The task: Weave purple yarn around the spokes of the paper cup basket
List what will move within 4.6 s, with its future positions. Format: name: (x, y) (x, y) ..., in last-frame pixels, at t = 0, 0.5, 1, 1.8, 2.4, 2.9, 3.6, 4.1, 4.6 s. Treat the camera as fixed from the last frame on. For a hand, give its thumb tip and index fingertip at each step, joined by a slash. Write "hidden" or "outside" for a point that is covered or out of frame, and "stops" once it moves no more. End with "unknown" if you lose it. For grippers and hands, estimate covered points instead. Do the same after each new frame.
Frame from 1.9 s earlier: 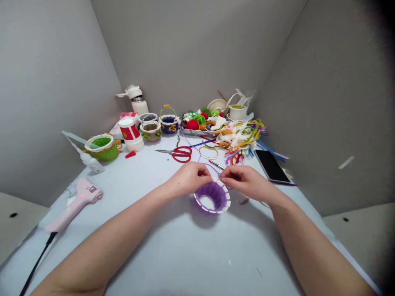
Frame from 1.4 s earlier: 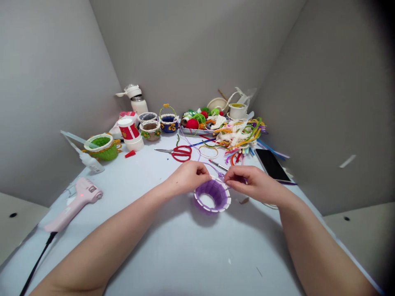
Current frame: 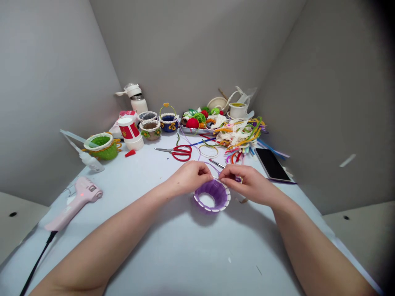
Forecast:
right hand: (224, 180)/(221, 184) (229, 180)/(223, 184) (221, 180)/(218, 185) (225, 177)/(223, 180) (227, 179)/(225, 183) (226, 176)/(225, 181) (227, 183)/(226, 188) (219, 181)/(216, 185) (216, 178)/(214, 183)

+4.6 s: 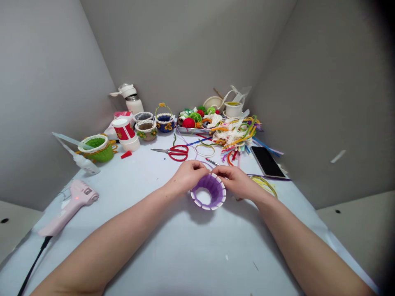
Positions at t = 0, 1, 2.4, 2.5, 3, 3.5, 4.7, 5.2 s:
purple woven paper cup basket: (208, 192) (211, 200) (211, 197) stops
purple yarn strand: (209, 167) (208, 167) (212, 173) (213, 174) stops
left hand: (209, 173)/(207, 175) (211, 180)/(205, 182) (213, 177)/(210, 182) stops
right hand: (212, 177)/(210, 182) (211, 182)/(210, 185) (220, 177)/(219, 181) (220, 177)/(220, 180) (225, 181)/(225, 185) (223, 182)/(221, 187) (220, 180)/(217, 183) (222, 179)/(224, 185)

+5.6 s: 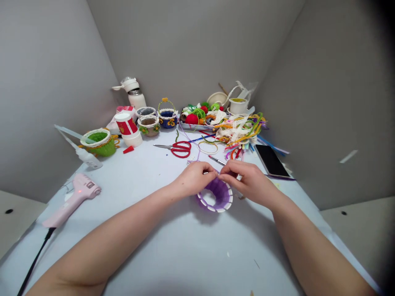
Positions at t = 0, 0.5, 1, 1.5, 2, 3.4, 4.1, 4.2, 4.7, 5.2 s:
right hand: (220, 176)/(222, 180) (231, 181)/(229, 184) (231, 184)/(229, 187) (229, 187)/(231, 193) (221, 182)/(220, 186) (224, 176)/(224, 179) (232, 178)/(225, 183) (232, 177)/(226, 183) (231, 176)/(227, 181) (223, 179)/(220, 183)

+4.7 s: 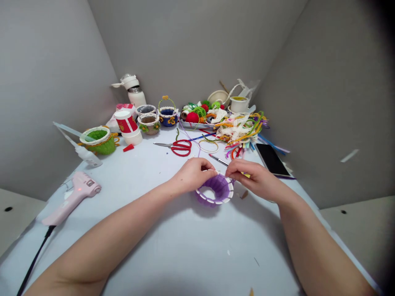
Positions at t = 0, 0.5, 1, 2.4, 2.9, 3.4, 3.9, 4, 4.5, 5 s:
purple yarn strand: (221, 173) (218, 172) (215, 170) (219, 174) (221, 174) (218, 172) (215, 163) (215, 163) stops
right hand: (232, 174)/(228, 180) (224, 177)/(221, 182) (221, 177)/(218, 179) (228, 181)/(224, 183) (233, 176)/(229, 180) (221, 181)/(217, 183) (225, 173)/(220, 174) (223, 175)/(218, 177) (221, 172)/(221, 176) (221, 170)/(222, 175)

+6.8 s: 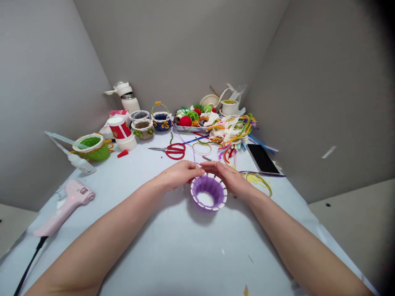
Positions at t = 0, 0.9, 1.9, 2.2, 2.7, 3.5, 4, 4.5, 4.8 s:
purple woven paper cup basket: (209, 192) (201, 196) (189, 191) (198, 201) (199, 192) (202, 192) (200, 191) (201, 190) (204, 188)
purple yarn strand: (198, 164) (213, 178) (214, 171) (199, 166) (203, 167) stops
left hand: (207, 173)/(200, 178) (206, 174)/(200, 178) (196, 170)/(191, 174) (203, 178)/(197, 182) (199, 171)/(194, 176) (204, 175)/(201, 179) (202, 173)/(199, 177) (201, 172)/(199, 175) (196, 170)/(194, 174)
right hand: (216, 162)/(203, 166) (215, 168)/(204, 164) (241, 167)/(239, 166) (216, 178)/(205, 168) (209, 173)/(206, 177) (214, 173)/(214, 176) (218, 176)/(216, 180) (216, 180)/(215, 185) (214, 174)/(211, 181)

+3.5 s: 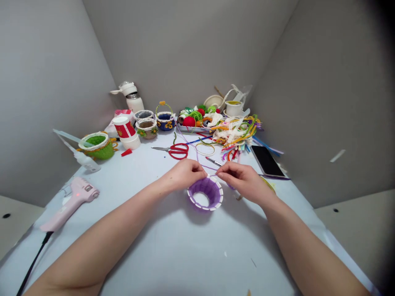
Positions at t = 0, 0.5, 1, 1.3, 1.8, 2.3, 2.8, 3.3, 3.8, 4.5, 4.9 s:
left hand: (207, 175)/(204, 180) (206, 174)/(203, 177) (205, 173)/(202, 176) (200, 170)/(198, 174) (210, 176)/(207, 178) (209, 173)/(204, 178) (206, 174)/(203, 178) (214, 180)/(214, 177) (210, 175)/(210, 179) (209, 174)/(209, 178) (207, 176)/(205, 180)
right hand: (218, 174)/(218, 177) (222, 177)/(219, 181) (220, 181)/(218, 186) (218, 175)/(215, 182) (218, 176)/(216, 183) (222, 179)/(219, 183) (221, 181)/(218, 185) (214, 180)/(211, 183) (221, 177)/(218, 181) (225, 182)/(222, 185) (216, 181)/(213, 186)

